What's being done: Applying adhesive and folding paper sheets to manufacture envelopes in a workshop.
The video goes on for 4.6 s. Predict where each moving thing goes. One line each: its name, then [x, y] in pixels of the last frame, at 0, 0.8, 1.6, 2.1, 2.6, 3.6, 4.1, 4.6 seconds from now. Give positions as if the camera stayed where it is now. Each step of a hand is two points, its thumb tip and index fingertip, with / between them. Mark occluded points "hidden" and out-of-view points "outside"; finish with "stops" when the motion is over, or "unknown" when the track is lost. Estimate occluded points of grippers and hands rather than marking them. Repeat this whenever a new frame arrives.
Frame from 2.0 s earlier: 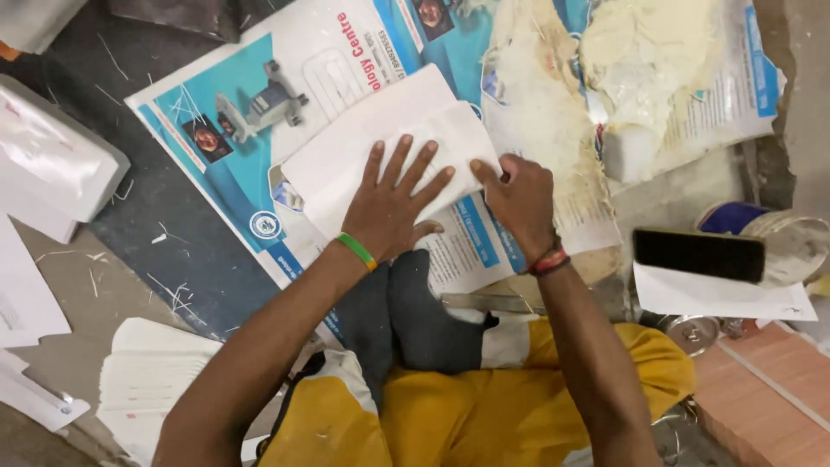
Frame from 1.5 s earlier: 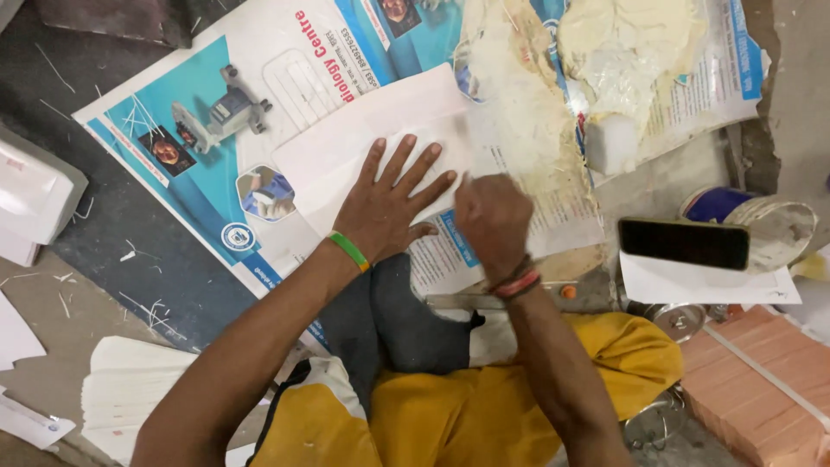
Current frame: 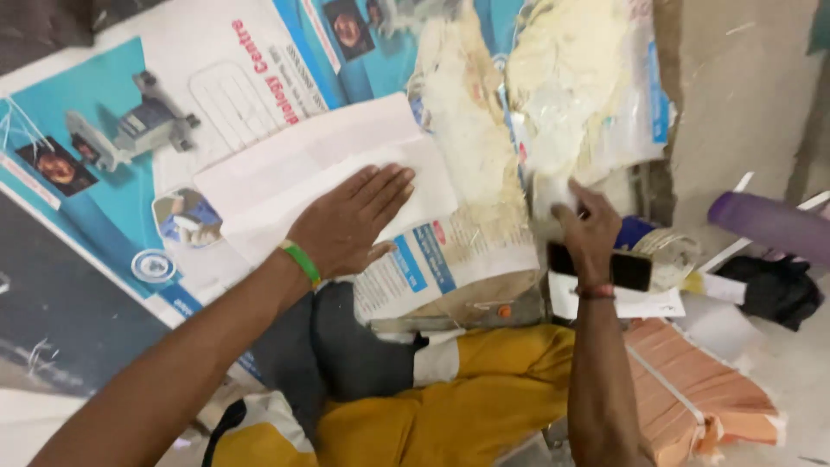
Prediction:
white plastic glue spreader: [555, 195] [365, 205] [343, 241] [356, 245] [384, 220] [451, 199] [421, 199] [351, 205]
left hand: [394, 251]/[406, 184] [346, 272]/[319, 174] [344, 261]/[299, 163] [339, 264]/[292, 159] [332, 253]/[277, 153] [337, 255]/[275, 158] [338, 263]/[278, 162] [337, 255]/[276, 162]
right hand: [562, 205]/[576, 178] [388, 226]/[392, 197] [355, 249]/[360, 221] [368, 247]/[372, 220] [392, 228]/[403, 201] [434, 207]/[453, 180] [419, 212]/[428, 184] [356, 218]/[363, 188]

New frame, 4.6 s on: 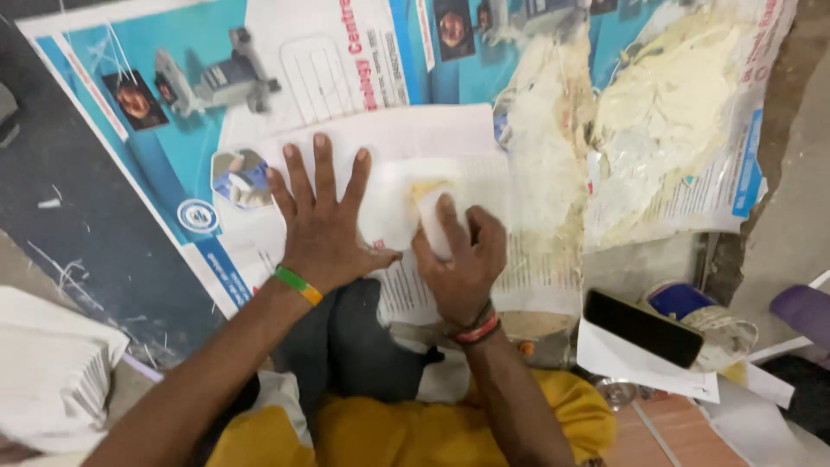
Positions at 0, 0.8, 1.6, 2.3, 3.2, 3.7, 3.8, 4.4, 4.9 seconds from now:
white plastic glue spreader: [434, 211] [628, 190] stops
fanned stack of white envelope blanks: [379, 179] [381, 213] [250, 239] outside outside stops
stack of white envelope blanks with red and yellow printed fronts: [473, 162] [473, 162] [473, 162] [473, 162] [433, 148] [416, 228] [408, 241] [329, 166] [362, 158]
left hand: [396, 256]/[362, 151] [376, 164]/[373, 148] [246, 220]/[255, 198] outside [387, 213]/[413, 186] [342, 232]/[353, 195] [335, 231]/[345, 193] [298, 168]/[306, 140] [307, 145]/[322, 113]
right hand: [428, 224]/[448, 196] [369, 285]/[376, 269] [368, 235]/[417, 202] [287, 206]/[303, 203] [457, 212]/[460, 204] [473, 254]/[490, 239] [468, 234]/[485, 219] [386, 188]/[404, 185] [391, 208]/[411, 188]

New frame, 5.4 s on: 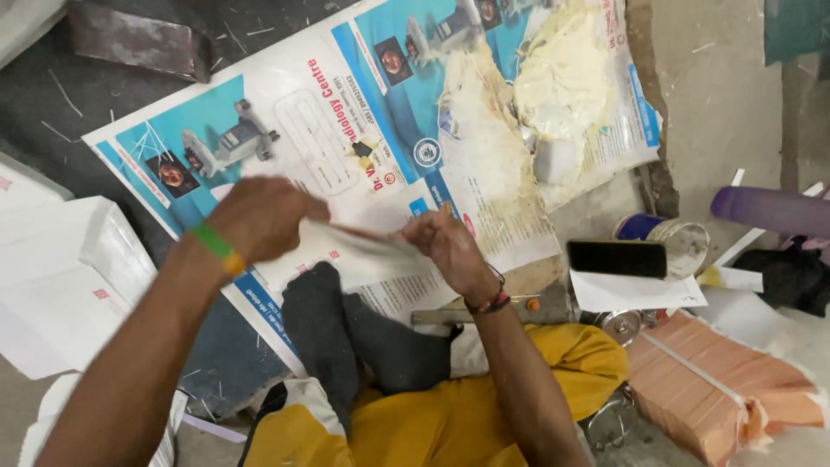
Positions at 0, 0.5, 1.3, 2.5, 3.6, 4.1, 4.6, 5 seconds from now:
stack of white envelope blanks with red and yellow printed fronts: [350, 249] [319, 231] [317, 217] [322, 211] [319, 223] [315, 212] [306, 223] [314, 215]
left hand: [288, 221]/[331, 211] [292, 260]/[294, 233] [286, 231]/[294, 207] [292, 238]/[302, 220] [284, 239]/[292, 219] [277, 239]/[285, 215] [291, 240]/[296, 219] [274, 235]/[283, 217]
right hand: [440, 217]/[406, 231] [393, 231]/[395, 216] [429, 222]/[409, 210] [405, 226]/[404, 218] [405, 220]/[404, 207] [397, 239]/[401, 210] [396, 250]/[387, 244] [393, 222]/[394, 200]

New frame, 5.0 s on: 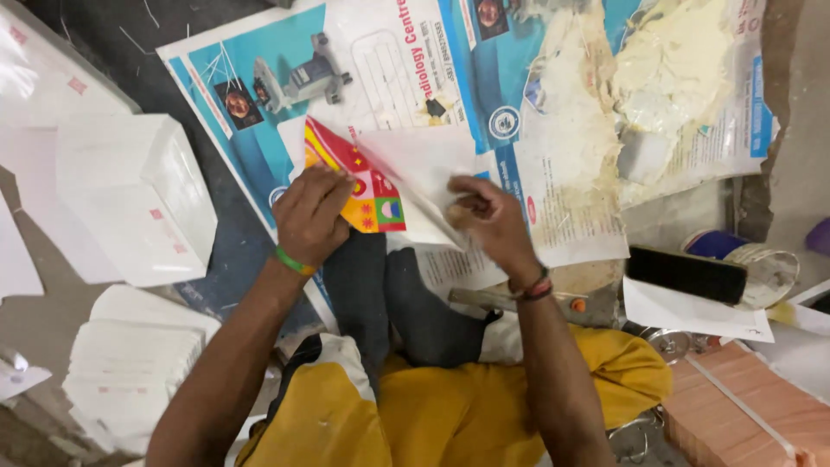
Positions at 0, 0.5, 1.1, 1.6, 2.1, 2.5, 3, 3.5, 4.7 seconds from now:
right hand: [458, 201]/[462, 178] [457, 210]/[460, 200] [462, 212]/[463, 188] [452, 212]/[449, 198] [446, 215]/[454, 191] [450, 208]/[452, 191] [447, 202]/[450, 187] [435, 215]/[445, 182] [436, 193]/[447, 180]

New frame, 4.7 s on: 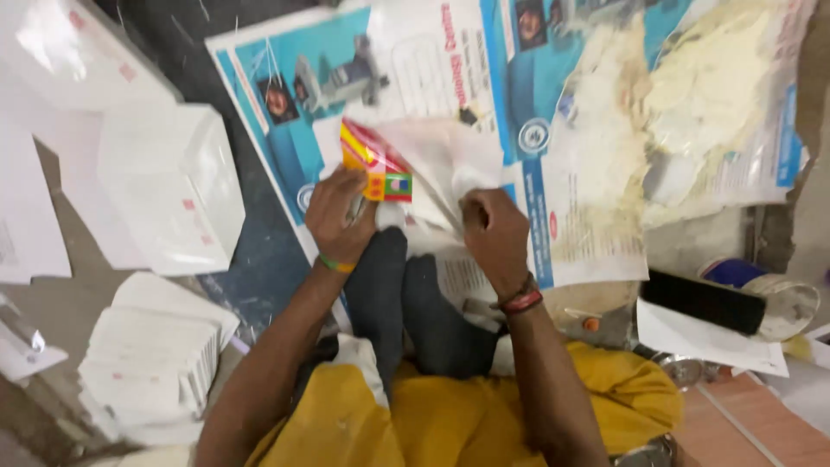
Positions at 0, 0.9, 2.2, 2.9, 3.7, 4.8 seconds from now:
stack of white envelope blanks with red and yellow printed fronts: [409, 175] [407, 174] [405, 162] [410, 173] [404, 176] [407, 158]
left hand: [378, 190]/[368, 180] [379, 181]/[363, 170] [379, 184]/[356, 173] [368, 171]/[372, 158] [355, 173]/[351, 153] [355, 168]/[352, 158]
right hand: [459, 205]/[470, 193] [464, 201]/[466, 182] [447, 193]/[461, 173] [458, 191]/[465, 169] [446, 194]/[441, 179] [440, 199]/[456, 171]

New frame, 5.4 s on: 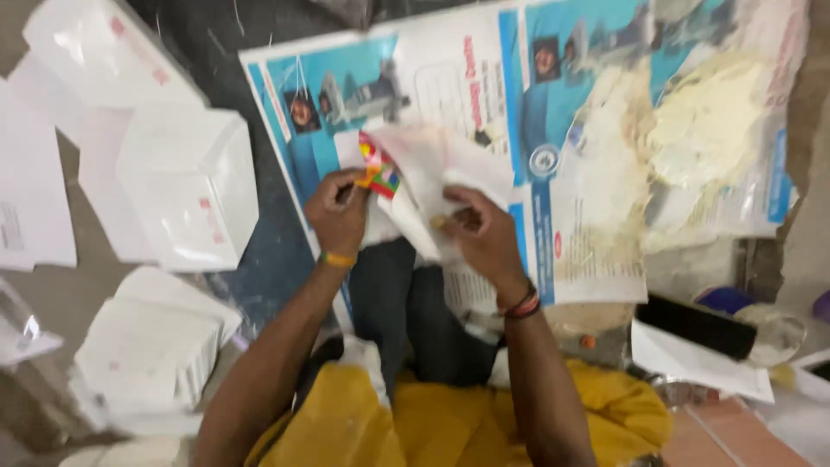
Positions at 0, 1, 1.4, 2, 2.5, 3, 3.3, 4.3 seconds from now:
stack of white envelope blanks with red and yellow printed fronts: [418, 185] [418, 159] [420, 186] [415, 172] [417, 190] [425, 201] [422, 209] [419, 181]
flat grey creasing strip: [487, 331] [487, 331] [487, 331] [487, 331] [487, 331] [484, 332] [483, 157] [506, 184]
left hand: [366, 174]/[363, 169] [361, 173]/[356, 170] [363, 165]/[357, 164] [362, 176]/[357, 181] [361, 181]/[363, 189] [436, 213]/[433, 163] [437, 263]/[428, 177] [442, 226]/[433, 154]
right hand: [441, 216]/[448, 198] [442, 204]/[455, 182] [440, 216]/[449, 190] [437, 207]/[450, 181] [430, 229]/[443, 195] [482, 327]/[476, 312] [452, 222]/[441, 217] [458, 235]/[465, 243]

